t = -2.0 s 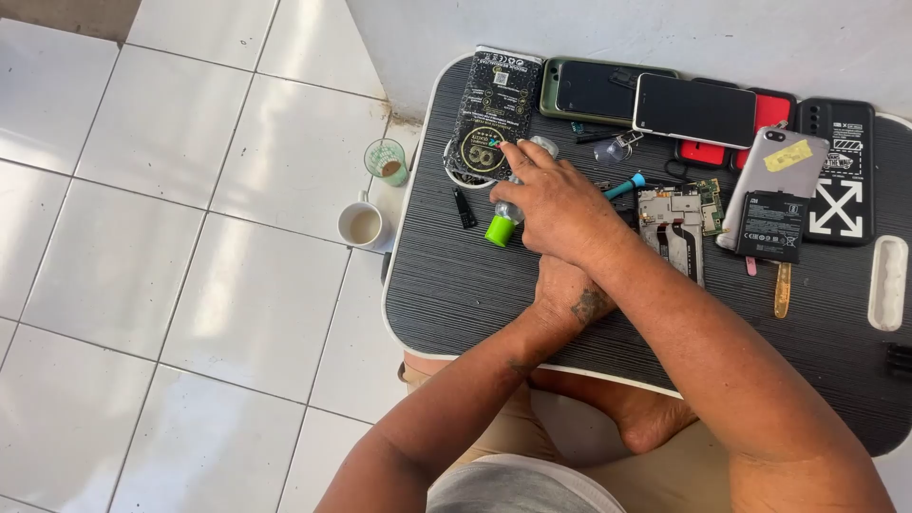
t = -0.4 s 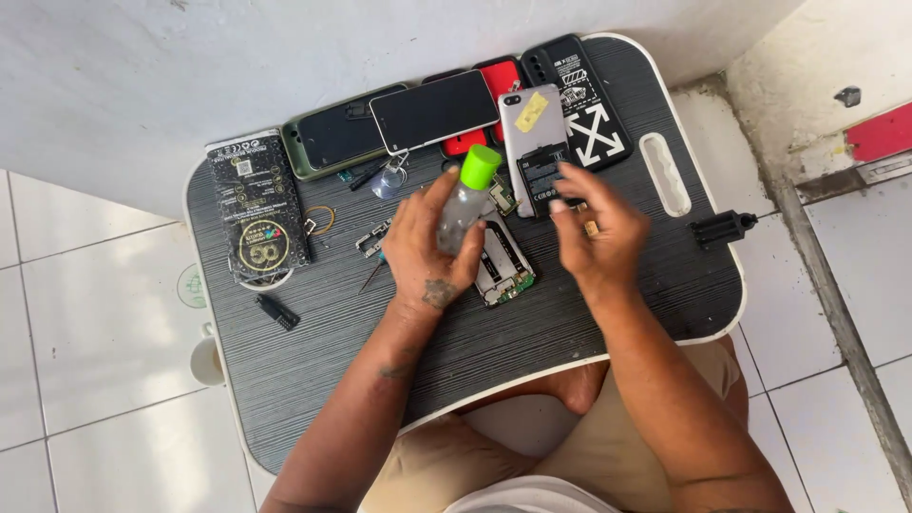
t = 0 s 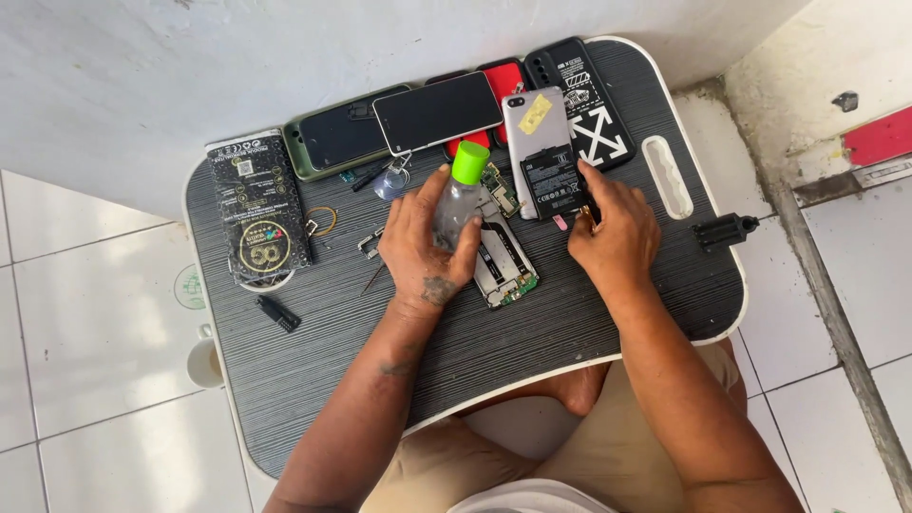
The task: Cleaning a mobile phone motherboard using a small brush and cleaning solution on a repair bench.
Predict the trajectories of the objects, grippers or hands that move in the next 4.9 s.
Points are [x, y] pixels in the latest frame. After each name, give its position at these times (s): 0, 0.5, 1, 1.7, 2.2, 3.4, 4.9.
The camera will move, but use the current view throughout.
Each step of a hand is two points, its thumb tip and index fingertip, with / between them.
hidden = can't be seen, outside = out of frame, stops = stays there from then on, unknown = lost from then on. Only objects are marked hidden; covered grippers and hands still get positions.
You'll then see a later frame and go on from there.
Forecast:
small clear bottle with green cap: [459, 200] [455, 198] [458, 196] [458, 195] [445, 189] [442, 178] [431, 185]
orange toothbrush: [594, 211] [606, 205] [609, 202] [603, 154] [580, 138] [514, 164] [510, 174]
black phone battery: [553, 181] [555, 187] [536, 201] stops
left hand: [479, 215]/[445, 164] [475, 214]/[441, 166] [477, 215]/[446, 167] [475, 214]/[445, 167] [462, 208]/[432, 162] [450, 205]/[426, 162] [441, 208]/[420, 171]
right hand: [580, 220]/[580, 164] [602, 212]/[597, 167] [606, 212]/[593, 170] [613, 207]/[601, 159] [589, 202]/[595, 161] [552, 201]/[538, 178] [547, 205]/[535, 185]

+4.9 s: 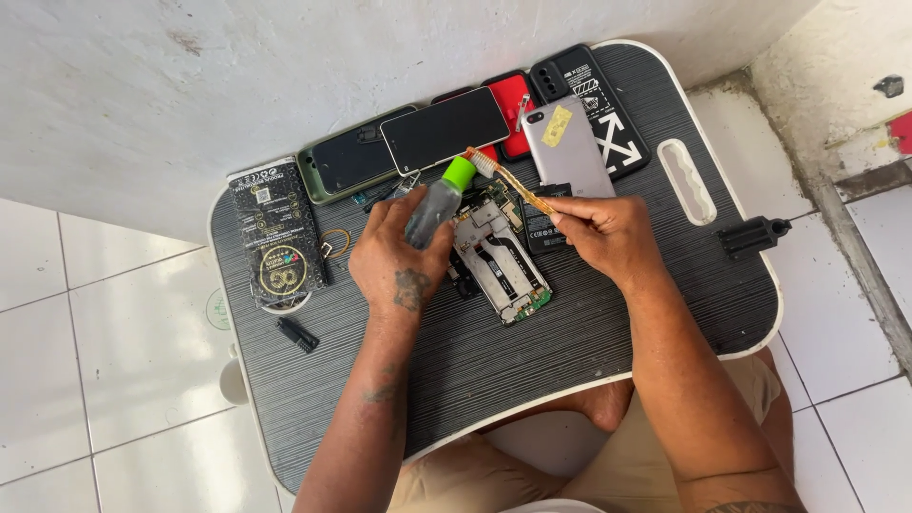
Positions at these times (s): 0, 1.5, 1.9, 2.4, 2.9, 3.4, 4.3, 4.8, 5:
small clear bottle with green cap: [439, 202] [328, 241] [326, 223] [341, 208] stops
orange toothbrush: [519, 187] [497, 186] [492, 186] [492, 187] [506, 191] [505, 237] [502, 249] [509, 238] [503, 246]
left hand: [450, 225]/[428, 190] [354, 250]/[300, 228] [353, 229]/[298, 211] [367, 218]/[308, 193] [360, 250]/[271, 241] [488, 266]/[473, 248] [488, 265]/[437, 200] stops
right hand: [558, 216]/[545, 197] [538, 231]/[527, 205] [536, 234]/[525, 207] [535, 233]/[524, 208] [543, 242]/[534, 211] [552, 263]/[536, 246] [549, 268]/[532, 251] [555, 263]/[538, 246] [552, 261]/[535, 246]

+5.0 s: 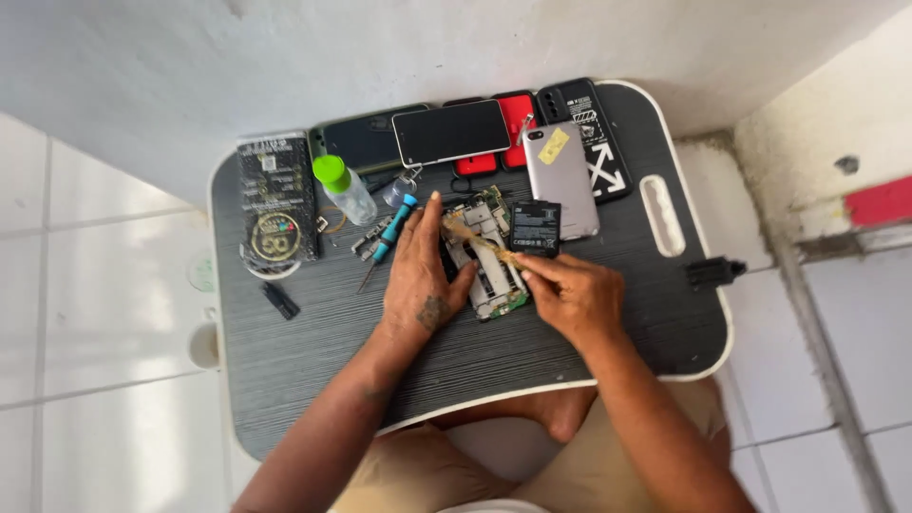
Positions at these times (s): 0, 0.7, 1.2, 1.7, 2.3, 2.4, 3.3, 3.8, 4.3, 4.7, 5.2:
orange toothbrush: [493, 248] [499, 252] [509, 247] [508, 243] [492, 254] [500, 249] [506, 244] [514, 246] [512, 247] [509, 251] [511, 237]
right hand: [535, 270]/[523, 253] [542, 278]/[532, 264] [547, 275]/[539, 260] [549, 274]/[540, 257] [537, 278]/[527, 264] [538, 277]/[529, 262] [547, 273]/[539, 260] [553, 274]/[545, 260] [552, 275]/[546, 261] [550, 278]/[543, 266] [555, 261]/[549, 249]

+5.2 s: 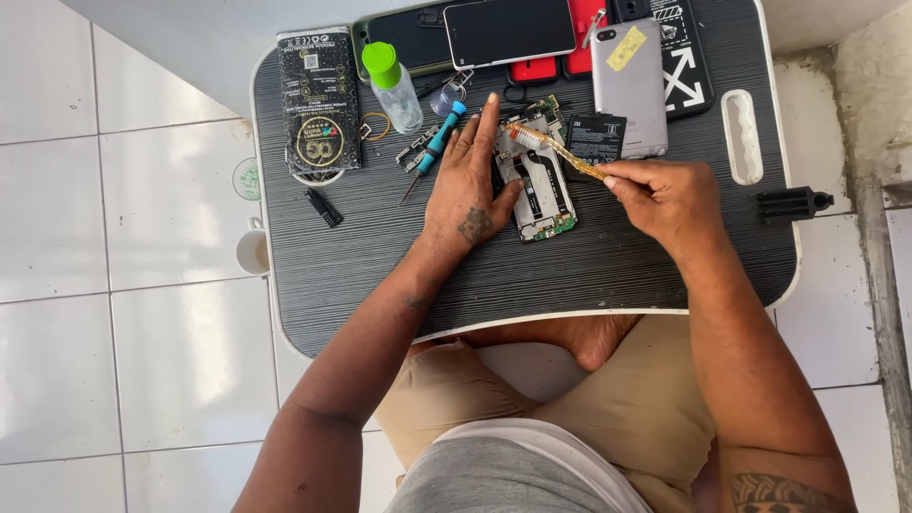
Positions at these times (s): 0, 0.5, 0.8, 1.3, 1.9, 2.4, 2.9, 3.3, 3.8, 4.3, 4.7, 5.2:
orange toothbrush: [561, 151] [562, 155] [561, 162] [563, 163] [562, 168] [562, 170] [565, 163] [562, 174] [574, 161] [578, 160] [577, 165] [579, 169]
left hand: [519, 186]/[487, 100] [516, 179]/[485, 99] [511, 186]/[494, 100] [502, 180]/[480, 102] [512, 185]/[490, 103] [512, 186]/[487, 102] [514, 186]/[485, 100] [515, 183]/[485, 101] [528, 193]/[489, 99] [533, 191]/[490, 98] [537, 198]/[492, 98] [538, 198]/[492, 97]
right hand: [607, 179]/[603, 166] [608, 177]/[603, 165] [606, 184]/[600, 171] [607, 183]/[601, 171] [610, 189]/[604, 177] [612, 191]/[604, 178] [611, 183]/[606, 173] [613, 193]/[606, 180] [625, 184]/[620, 174] stops

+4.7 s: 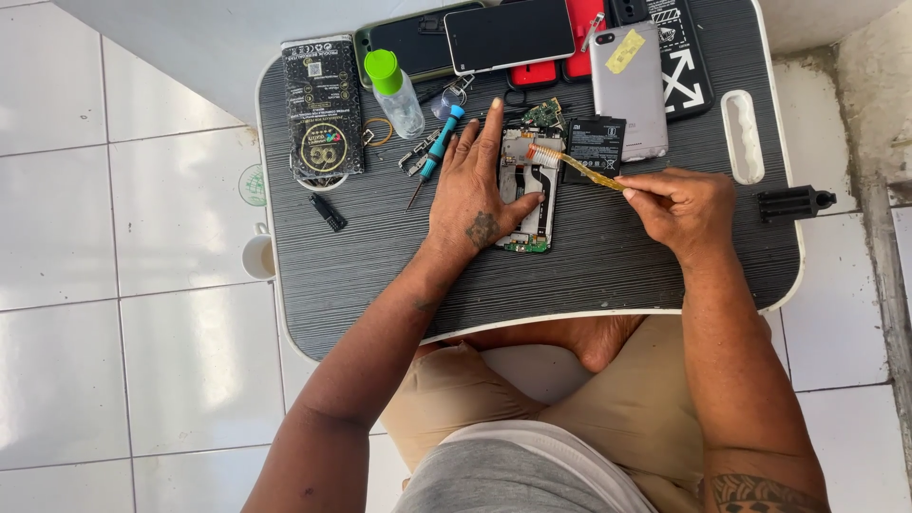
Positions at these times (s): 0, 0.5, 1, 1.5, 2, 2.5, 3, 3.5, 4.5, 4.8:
orange toothbrush: [580, 167] [581, 171] [579, 170] [580, 170] [583, 169] [554, 163] [550, 167] [551, 165] [564, 199] [566, 197]
left hand: [541, 199]/[494, 101] [541, 199]/[495, 101] [541, 199]/[493, 101] [540, 198]/[492, 101] [541, 197]/[492, 100] [496, 174]/[485, 101] [499, 172]/[482, 102] [498, 172]/[482, 101] stops
right hand: [628, 185]/[622, 175] [631, 189]/[624, 181] [629, 187]/[623, 178] [629, 186]/[623, 178] [633, 185]/[624, 175] [597, 184]/[591, 174] [592, 187]/[589, 179] [594, 185]/[592, 178] [609, 212]/[609, 200] [607, 213]/[610, 202]

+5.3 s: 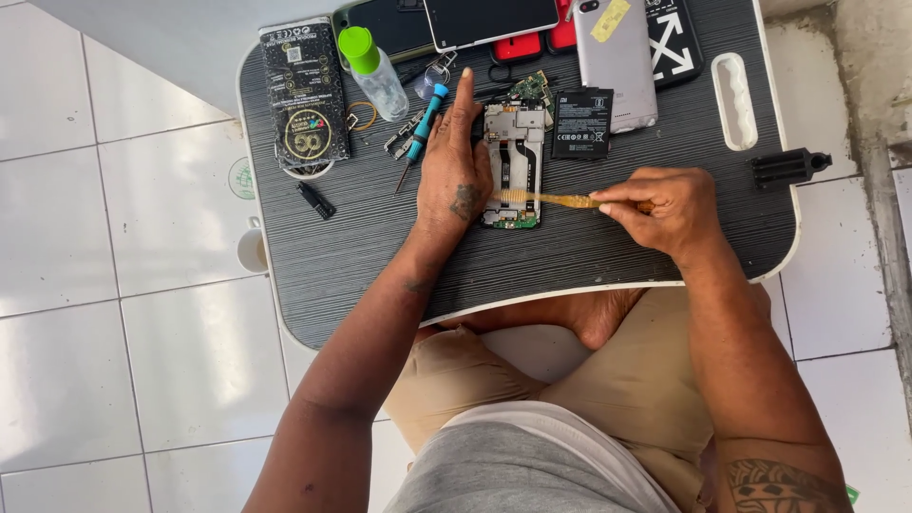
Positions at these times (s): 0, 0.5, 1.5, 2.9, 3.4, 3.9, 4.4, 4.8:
orange toothbrush: [554, 200] [553, 203] [554, 159] [562, 162] [559, 175] [591, 135] [611, 99] [613, 100]
right hand: [597, 199]/[596, 190] [599, 205]/[597, 195] [595, 176]/[597, 167] [605, 178]/[606, 169] [605, 183]/[607, 173] [631, 163]/[631, 153] [650, 144]/[641, 128] [621, 155]/[621, 130]

